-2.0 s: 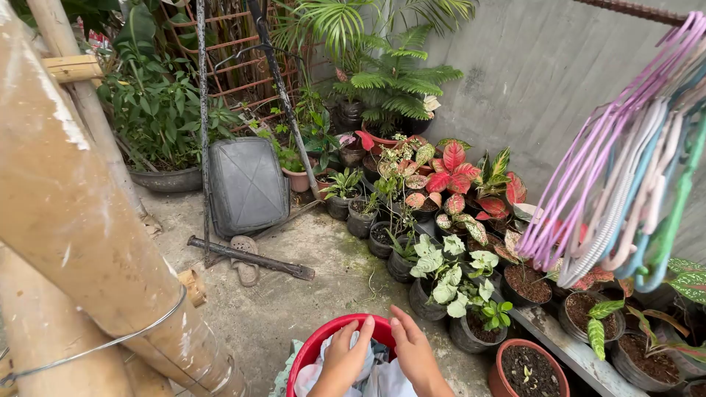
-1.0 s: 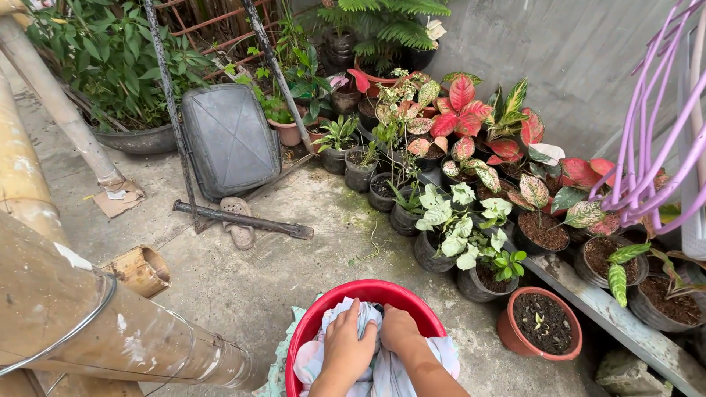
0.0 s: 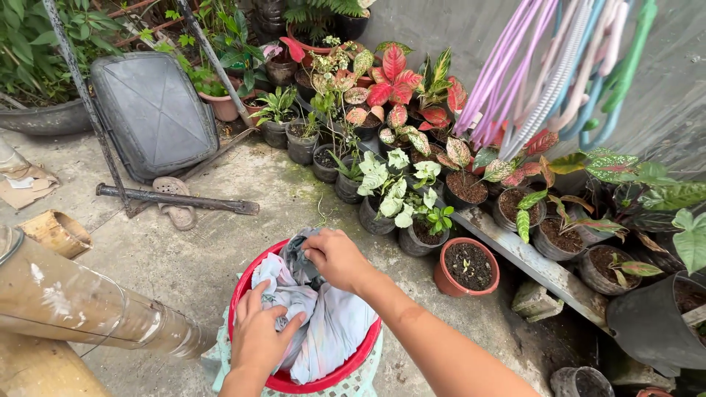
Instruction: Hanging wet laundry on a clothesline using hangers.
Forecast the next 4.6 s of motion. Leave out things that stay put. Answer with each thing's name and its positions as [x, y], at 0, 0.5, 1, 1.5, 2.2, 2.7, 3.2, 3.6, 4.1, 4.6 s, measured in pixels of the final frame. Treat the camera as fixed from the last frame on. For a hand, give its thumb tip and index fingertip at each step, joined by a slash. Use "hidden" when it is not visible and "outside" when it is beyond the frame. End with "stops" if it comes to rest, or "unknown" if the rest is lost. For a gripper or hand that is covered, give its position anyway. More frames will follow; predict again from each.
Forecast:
green and white plaid pillowcase: [302, 258] [318, 300] [357, 308] [653, 363] outside outside outside outside outside outside
left hand: [302, 321]/[286, 313] [298, 323]/[274, 292] [322, 303]/[320, 205] [554, 271]/[546, 229] unknown
right hand: [307, 254]/[305, 250] [298, 266]/[293, 264] [429, 153]/[408, 164] outside unknown

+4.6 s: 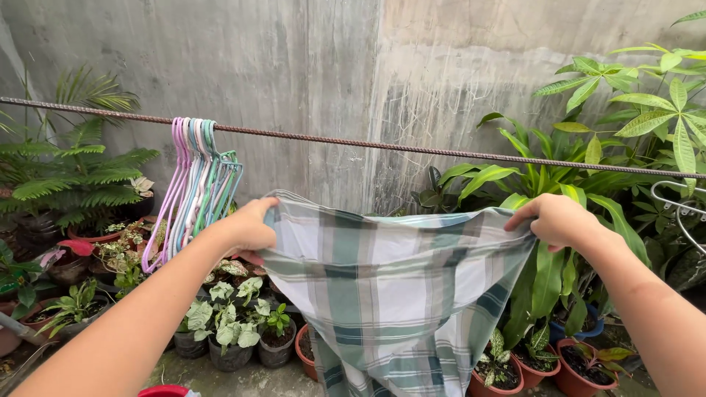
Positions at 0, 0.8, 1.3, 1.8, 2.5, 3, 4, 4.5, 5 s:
green and white plaid pillowcase: [392, 292] [362, 322] [421, 309] [386, 289] [374, 310] [421, 296] [375, 314] [391, 307] [366, 333]
left hand: [269, 249]/[278, 202] [346, 255]/[328, 232] [417, 201]/[413, 202] [432, 133]/[433, 157] [373, 276]/[362, 228] [362, 298]/[364, 309] [366, 302]/[356, 276] [377, 300]/[372, 273] [369, 267]/[379, 277]
right hand: [545, 228]/[508, 227] [449, 201]/[436, 205] [439, 184]/[435, 165] outside/[459, 393] [406, 232]/[393, 233] [478, 189]/[454, 193] [374, 293]/[393, 249] [431, 272]/[421, 235] [396, 283]/[398, 280]

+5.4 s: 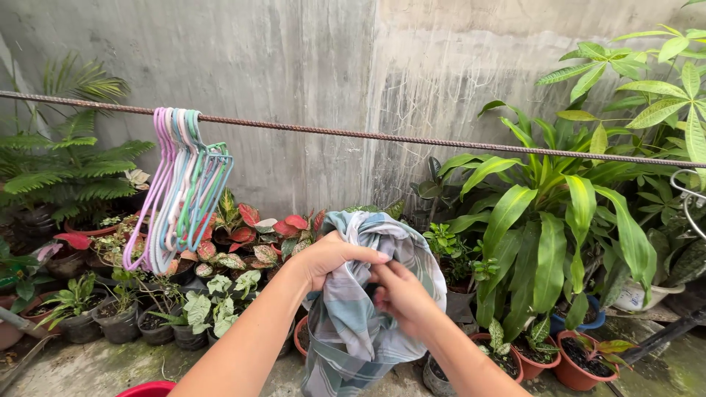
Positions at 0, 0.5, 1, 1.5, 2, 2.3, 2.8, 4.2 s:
green and white plaid pillowcase: [364, 303] [356, 269] [366, 304] [361, 293] [380, 270] [400, 285] [340, 319] [342, 308]
left hand: [381, 258]/[382, 250] [339, 230]/[337, 226] [356, 226]/[371, 230] [371, 253]/[369, 223] [385, 328]/[371, 304] [315, 256]/[348, 256] [363, 286]/[374, 270] [328, 249]/[336, 247]
right hand: [378, 265]/[371, 267] [377, 234]/[375, 227] [385, 240]/[381, 249] [384, 200]/[378, 215] [443, 125]/[430, 131] [499, 165]/[490, 159] [407, 281]/[407, 277] [398, 254]/[398, 241]

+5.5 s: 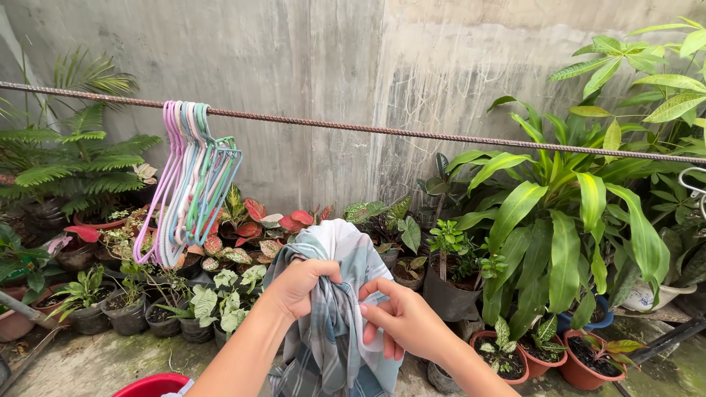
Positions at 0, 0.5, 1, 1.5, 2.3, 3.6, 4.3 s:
green and white plaid pillowcase: [334, 314] [340, 316] [369, 323] [365, 326] [355, 321] [512, 265] [439, 289]
left hand: [336, 275]/[336, 272] [337, 279]/[338, 275] [355, 275]/[368, 266] [364, 267]/[380, 273] [361, 268]/[378, 275] [259, 300]/[261, 308] [463, 196]/[458, 175]
right hand: [361, 313]/[359, 310] [376, 287]/[374, 284] [399, 256]/[395, 261] [406, 260]/[401, 269] [387, 274]/[382, 271] [668, 55]/[666, 59] [466, 258]/[458, 240]

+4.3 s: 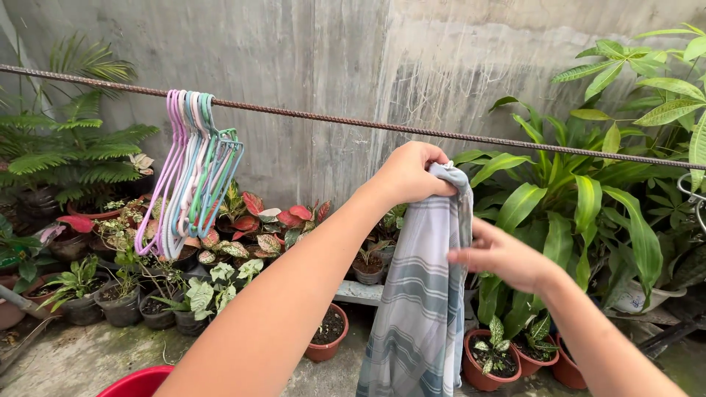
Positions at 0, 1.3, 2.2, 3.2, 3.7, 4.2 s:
green and white plaid pillowcase: [425, 287] [374, 243] [420, 289] [345, 173] [298, 214] [295, 211]
left hand: [452, 195]/[447, 173] [361, 115]/[354, 104] [329, 145]/[324, 144] unknown
right hand: [453, 256]/[446, 238] [494, 289]/[508, 283] [534, 131]/[519, 137] [366, 340]/[367, 330] unknown

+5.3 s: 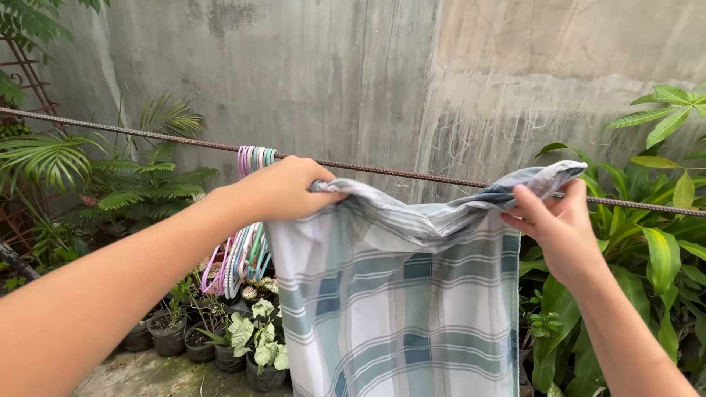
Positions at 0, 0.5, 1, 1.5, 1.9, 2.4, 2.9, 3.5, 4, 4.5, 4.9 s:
green and white plaid pillowcase: [403, 287] [368, 287] [370, 255] [375, 208] [317, 193] [255, 169] [264, 182] [354, 214] [470, 241] [479, 252] [421, 236]
bunch of pastel plastic hangers: [243, 243] [243, 243] [239, 190] [229, 213] [162, 200] [121, 183] [132, 188] [168, 170] stops
blue plastic hanger: hidden hidden hidden [260, 216] [208, 204] [171, 197] [175, 207] [243, 217] [342, 203] [359, 231] [369, 235]
left hand: [346, 207]/[336, 200] [392, 193]/[393, 203] [272, 223]/[264, 194] [219, 226]/[232, 191] [147, 220]/[164, 185] [106, 213]/[118, 177] [135, 215]/[126, 180] [199, 210]/[197, 206] [297, 199]/[294, 201] [323, 230]/[322, 228] [362, 245]/[354, 254]
right hand: [520, 195]/[536, 179] [393, 221]/[407, 193] [386, 216]/[399, 203] [387, 186]/[399, 174] [327, 176]/[340, 165] [270, 155]/[282, 144] [282, 161]/[293, 153] [369, 178]/[384, 169] [485, 202]/[504, 193] [504, 216]/[514, 206] [459, 189]/[449, 190]

